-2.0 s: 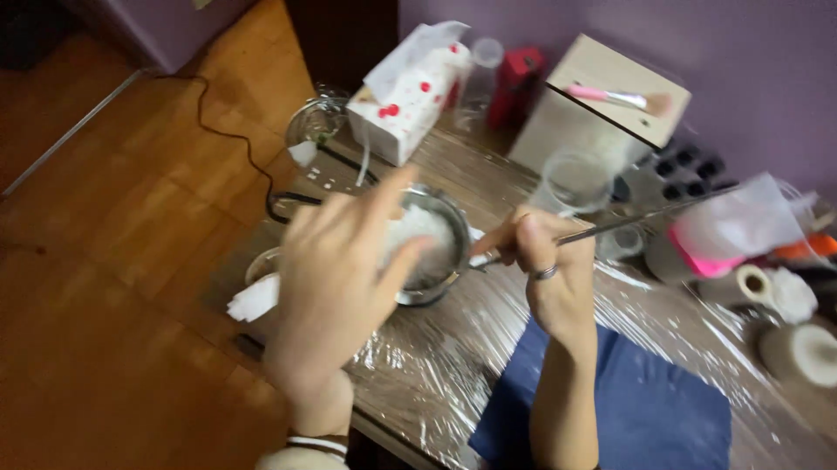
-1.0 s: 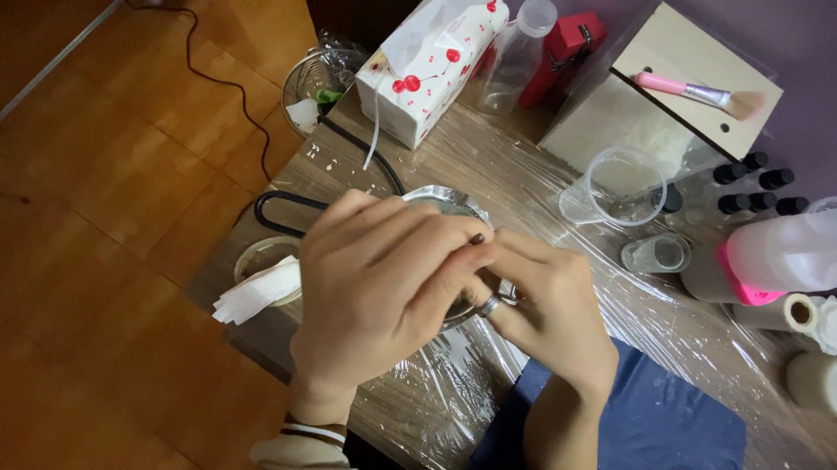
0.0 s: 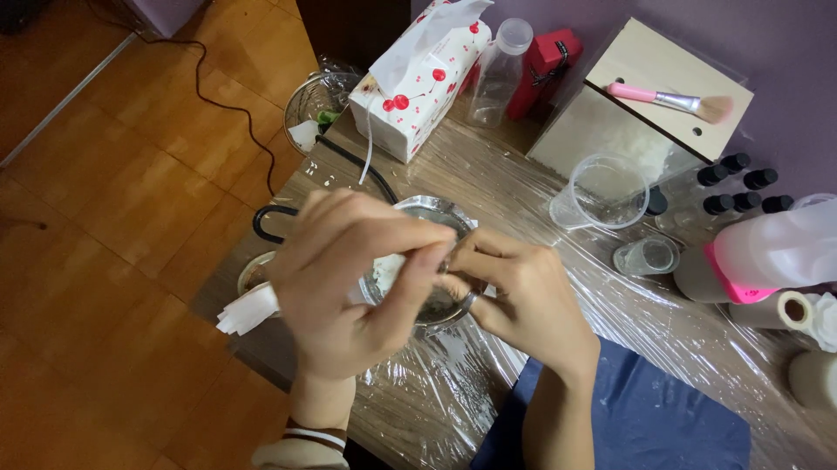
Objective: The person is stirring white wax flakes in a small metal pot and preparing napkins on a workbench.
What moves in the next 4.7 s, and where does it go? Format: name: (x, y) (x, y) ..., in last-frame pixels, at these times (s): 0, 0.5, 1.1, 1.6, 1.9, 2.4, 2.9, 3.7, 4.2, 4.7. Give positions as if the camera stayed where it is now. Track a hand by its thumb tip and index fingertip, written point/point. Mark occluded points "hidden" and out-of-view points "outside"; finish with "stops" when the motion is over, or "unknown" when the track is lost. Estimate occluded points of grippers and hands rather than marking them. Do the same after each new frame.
thin metal stirring spatula: (447, 258) (512, 241) (454, 254) hidden hidden hidden hidden hidden hidden (464, 264)
left hand: (435, 238)/(445, 238) (444, 244)/(422, 267) (467, 238)/(430, 247) (444, 236)/(454, 243) (455, 236)/(447, 241) (457, 238)/(430, 248) (461, 242)/(444, 258) (471, 258)/(445, 256) (476, 270)/(475, 246) (474, 258)/(454, 244)
right hand: (436, 282)/(441, 274) (492, 240)/(478, 229) (440, 272)/(448, 274) (445, 279)/(443, 287) (458, 278)/(454, 284) (437, 275)/(436, 273) (443, 279)/(469, 292) (434, 290)/(447, 294) (441, 283)/(457, 293) (457, 263)/(472, 283)

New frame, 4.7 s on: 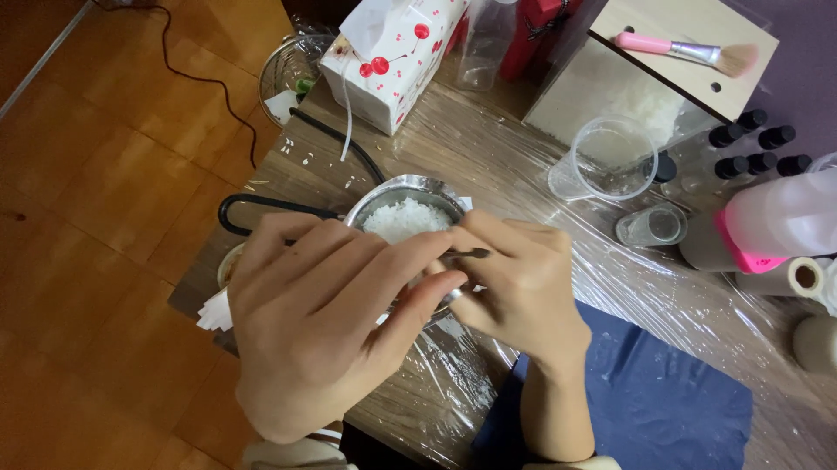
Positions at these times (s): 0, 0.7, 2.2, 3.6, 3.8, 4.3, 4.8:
thin metal stirring spatula: (455, 256) (466, 243) hidden hidden (473, 269) (475, 272) (470, 236)
left hand: (465, 259)/(440, 241) (465, 257)/(436, 246) (466, 252)/(441, 268) (470, 254)/(452, 237) (473, 257)/(449, 248) (478, 256)/(446, 266) (424, 241)/(439, 229)
right hand: (447, 256)/(465, 275) (444, 249)/(457, 250) (442, 285)/(447, 285) (488, 286)/(461, 271) (493, 285)/(469, 274) (482, 288)/(462, 281) (456, 231)/(450, 240)

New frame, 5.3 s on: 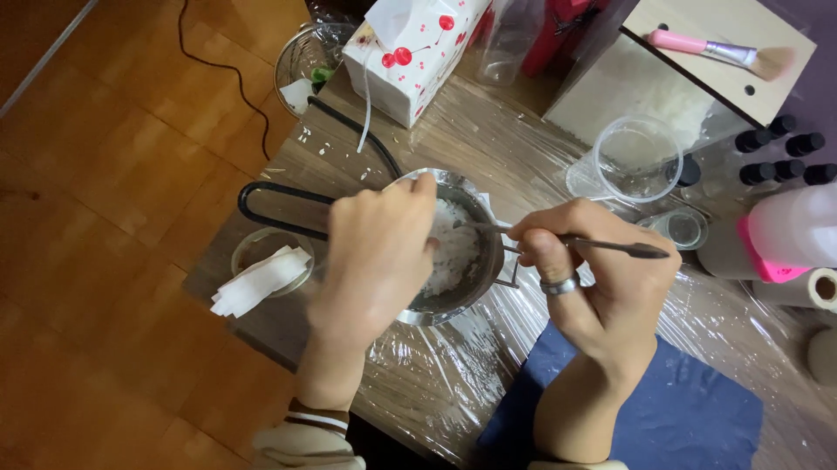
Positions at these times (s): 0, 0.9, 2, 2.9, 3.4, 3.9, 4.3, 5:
thin metal stirring spatula: (556, 239) (506, 236) (498, 226) (505, 245) (484, 214) (495, 212) (556, 220) (599, 223)
left hand: (421, 237)/(421, 205) (395, 232)/(411, 243) (421, 226)/(435, 230) (474, 223)/(441, 241) (426, 234)/(431, 223) (455, 229)/(445, 246) (432, 248)/(446, 243) (436, 230)/(427, 248)
right hand: (541, 226)/(520, 244) (483, 230)/(485, 239) (488, 219)/(485, 233) (486, 240)/(485, 251) (468, 220)/(504, 252) (474, 216)/(479, 234) (542, 198)/(519, 228) (580, 202)/(547, 229)

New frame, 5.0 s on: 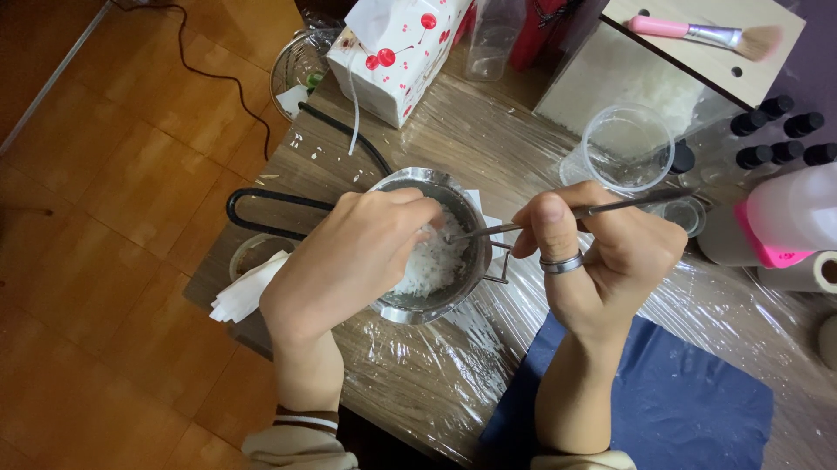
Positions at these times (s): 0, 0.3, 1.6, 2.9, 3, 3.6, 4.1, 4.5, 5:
thin metal stirring spatula: (569, 214) (571, 213) (501, 259) (441, 240) (454, 240) (424, 273) (424, 256) (425, 298) (418, 245)
left hand: (418, 228)/(410, 247) (389, 228)/(404, 249) (383, 228)/(384, 250) (380, 196)/(363, 187) (369, 194)/(359, 193) (376, 208)/(369, 203) (371, 204)/(363, 209) stops
right hand: (547, 193)/(520, 222) (547, 193)/(521, 222) (452, 266)/(462, 286) (422, 242)/(419, 245) (435, 239)/(436, 248) (397, 279)/(401, 278) (411, 257)/(420, 267) (394, 297)/(415, 297) (417, 253)/(418, 258)

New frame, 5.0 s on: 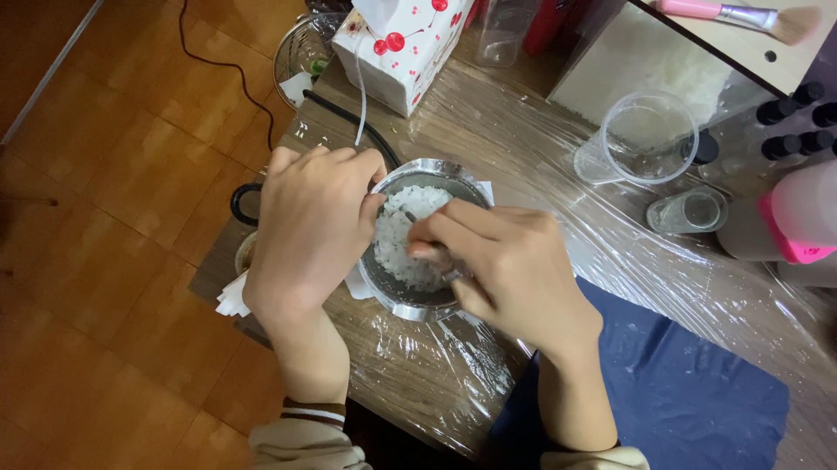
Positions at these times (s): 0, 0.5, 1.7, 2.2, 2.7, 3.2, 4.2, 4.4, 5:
thin metal stirring spatula: (429, 238) (475, 318) (457, 248) (426, 271) (426, 247) (449, 308) (477, 252) (484, 270) (468, 252)
right hand: (429, 246)/(429, 251) (427, 307)/(454, 310) (440, 251)/(449, 262) (413, 274)/(436, 284) (428, 256)/(426, 265) (430, 306)/(418, 304) (467, 255)/(455, 264) (459, 276)/(451, 282) (476, 253)/(460, 269)

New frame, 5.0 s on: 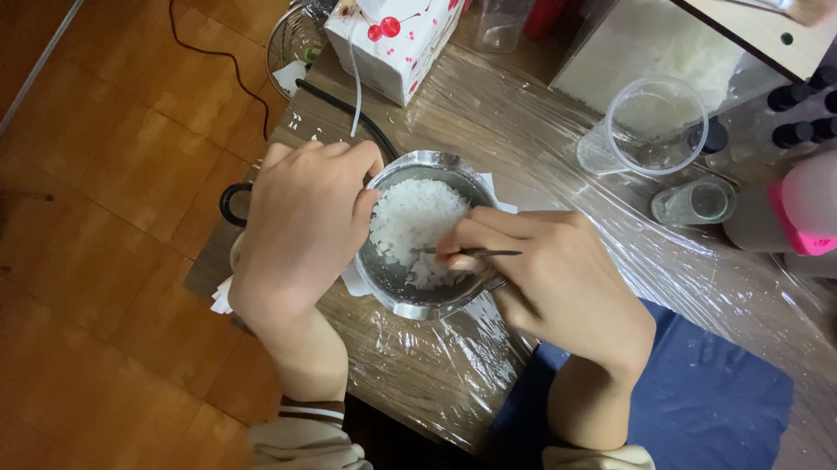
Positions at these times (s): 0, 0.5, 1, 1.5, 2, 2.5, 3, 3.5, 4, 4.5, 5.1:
thin metal stirring spatula: (466, 252) (472, 220) (470, 207) (465, 216) (475, 210) (474, 214) (473, 211) (473, 260) (481, 238) (534, 264) (492, 232)
left hand: (374, 187)/(366, 193) (390, 192)/(377, 157) (343, 310)/(335, 308) (436, 292)/(329, 278) (434, 285)/(330, 265) (444, 285)/(341, 269) (450, 289)/(344, 263) (370, 345)/(372, 353) (377, 244)/(376, 241) (416, 218)/(385, 254) (385, 203)/(351, 146)
right hand: (474, 253)/(458, 269) (444, 227)/(449, 218) (455, 208)/(440, 147) (475, 193)/(509, 201) (480, 193)/(507, 204) (480, 193)/(501, 205) (479, 195)/(505, 208) (461, 240)/(481, 269) (477, 219)/(466, 198) (528, 248)/(501, 254) (473, 224)/(464, 221)

